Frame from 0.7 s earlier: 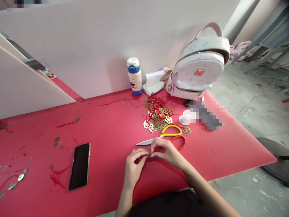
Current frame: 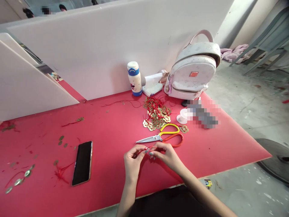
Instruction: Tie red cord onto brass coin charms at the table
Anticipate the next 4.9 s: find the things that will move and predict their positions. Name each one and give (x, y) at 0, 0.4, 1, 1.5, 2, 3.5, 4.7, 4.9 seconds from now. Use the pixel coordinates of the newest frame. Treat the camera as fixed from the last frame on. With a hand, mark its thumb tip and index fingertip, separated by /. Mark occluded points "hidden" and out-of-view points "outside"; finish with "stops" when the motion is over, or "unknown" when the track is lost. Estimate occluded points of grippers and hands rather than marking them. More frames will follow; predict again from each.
left hand: (146, 149)/(146, 150) (147, 150)/(145, 151) (153, 149)/(151, 149) (152, 149)/(150, 150) (150, 146)/(146, 147) (145, 150)/(147, 151) (147, 154)/(147, 157) (144, 150)/(144, 150)
right hand: (149, 151)/(151, 155) (147, 157)/(150, 161) (151, 146)/(151, 150) (151, 143)/(150, 147) (151, 142)/(150, 145) (150, 150)/(149, 153) (147, 151)/(150, 158) (145, 157)/(144, 162)

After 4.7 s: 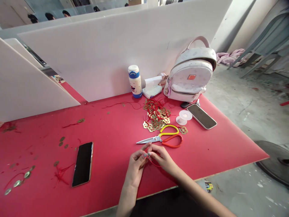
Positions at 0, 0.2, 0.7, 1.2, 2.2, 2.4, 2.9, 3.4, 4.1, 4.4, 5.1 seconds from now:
left hand: (147, 154)/(147, 157) (145, 150)/(144, 150) (144, 152)/(147, 151) (146, 152)/(148, 151) (146, 152)/(148, 153) (147, 153)/(149, 154) (147, 153)/(147, 153) (147, 151)/(147, 152) (148, 151)/(148, 152) (151, 153)/(149, 154) (151, 152)/(147, 154)
right hand: (148, 152)/(150, 158) (145, 157)/(144, 162) (151, 147)/(151, 152) (152, 145)/(148, 146) (149, 151)/(150, 151) (148, 152)/(150, 152) (151, 149)/(152, 147) (148, 156)/(147, 157) (148, 154)/(148, 151) (151, 147)/(151, 150) (151, 147)/(153, 151)

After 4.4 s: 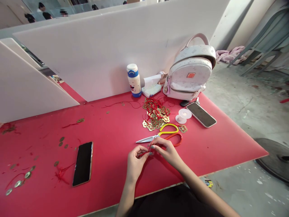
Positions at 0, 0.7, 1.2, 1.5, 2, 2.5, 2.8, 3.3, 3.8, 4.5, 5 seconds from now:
red cord with brass coin charm: (150, 151) (151, 150) (151, 150) (146, 150) (145, 150) (143, 151) (145, 152) (143, 152) (145, 149) (146, 150) (147, 152)
left hand: (150, 152)/(149, 152) (150, 151)/(146, 153) (149, 152)/(146, 155) (146, 149)/(146, 150) (142, 150)/(144, 150) (142, 149)/(141, 151) (145, 151)/(146, 153) (141, 148)/(140, 148) (142, 149)/(145, 148) (143, 152)/(147, 151) (145, 152)/(148, 154)
right hand: (151, 146)/(150, 149) (151, 145)/(152, 150) (153, 143)/(156, 147) (147, 151)/(147, 150) (149, 149)/(147, 152) (146, 151)/(147, 155) (147, 150)/(148, 152) (143, 155)/(142, 160) (149, 145)/(147, 150) (149, 146)/(148, 147) (147, 150)/(148, 152)

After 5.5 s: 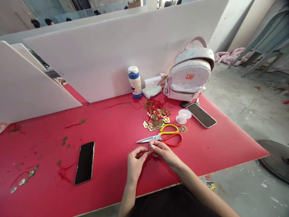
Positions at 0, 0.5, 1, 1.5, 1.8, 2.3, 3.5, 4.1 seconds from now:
left hand: (149, 151)/(150, 151) (146, 150)/(147, 149) (147, 152)/(147, 151) (150, 152)/(149, 152) (151, 151)/(147, 151) (150, 151)/(147, 153) (143, 150)/(144, 151) (144, 149)/(144, 151)
right hand: (151, 145)/(151, 147) (148, 154)/(152, 158) (148, 155)/(148, 151) (151, 148)/(152, 152) (152, 147)/(153, 151) (151, 147)/(152, 151) (147, 152)/(146, 155) (149, 149)/(151, 154)

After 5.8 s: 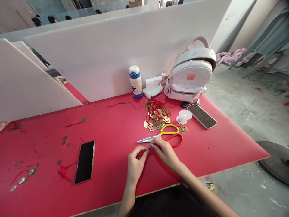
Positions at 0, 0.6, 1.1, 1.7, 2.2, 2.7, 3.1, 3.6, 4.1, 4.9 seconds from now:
right hand: (152, 145)/(151, 148) (149, 149)/(149, 150) (150, 147)/(152, 149) (146, 154)/(149, 158) (147, 154)/(149, 154) (151, 146)/(153, 154) (153, 145)/(156, 153) (151, 144)/(150, 148) (145, 155)/(145, 153) (151, 148)/(152, 151)

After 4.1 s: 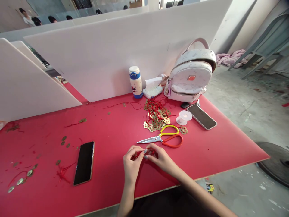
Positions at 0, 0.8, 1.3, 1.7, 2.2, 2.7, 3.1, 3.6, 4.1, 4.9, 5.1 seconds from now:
red cord with brass coin charm: (145, 153) (148, 153) (148, 152) (148, 152) (150, 154) (156, 158) (154, 155) (149, 156) (148, 152) (149, 149) (149, 148)
left hand: (144, 150)/(145, 152) (149, 152)/(149, 156) (147, 150)/(147, 153) (148, 150)/(148, 151) (150, 152)/(150, 154) (157, 159)/(156, 160) (153, 157)/(151, 158) (151, 154)/(150, 154) (149, 149)/(148, 150) (147, 148)/(148, 147) (148, 149)/(149, 148)
right hand: (145, 155)/(145, 154) (151, 148)/(152, 152) (152, 149)/(152, 153) (152, 150)/(151, 153) (155, 153)/(154, 154) (159, 153)/(158, 158) (159, 151)/(159, 154) (155, 155)/(155, 159) (152, 158)/(147, 159) (154, 149)/(153, 151) (153, 147)/(152, 149)

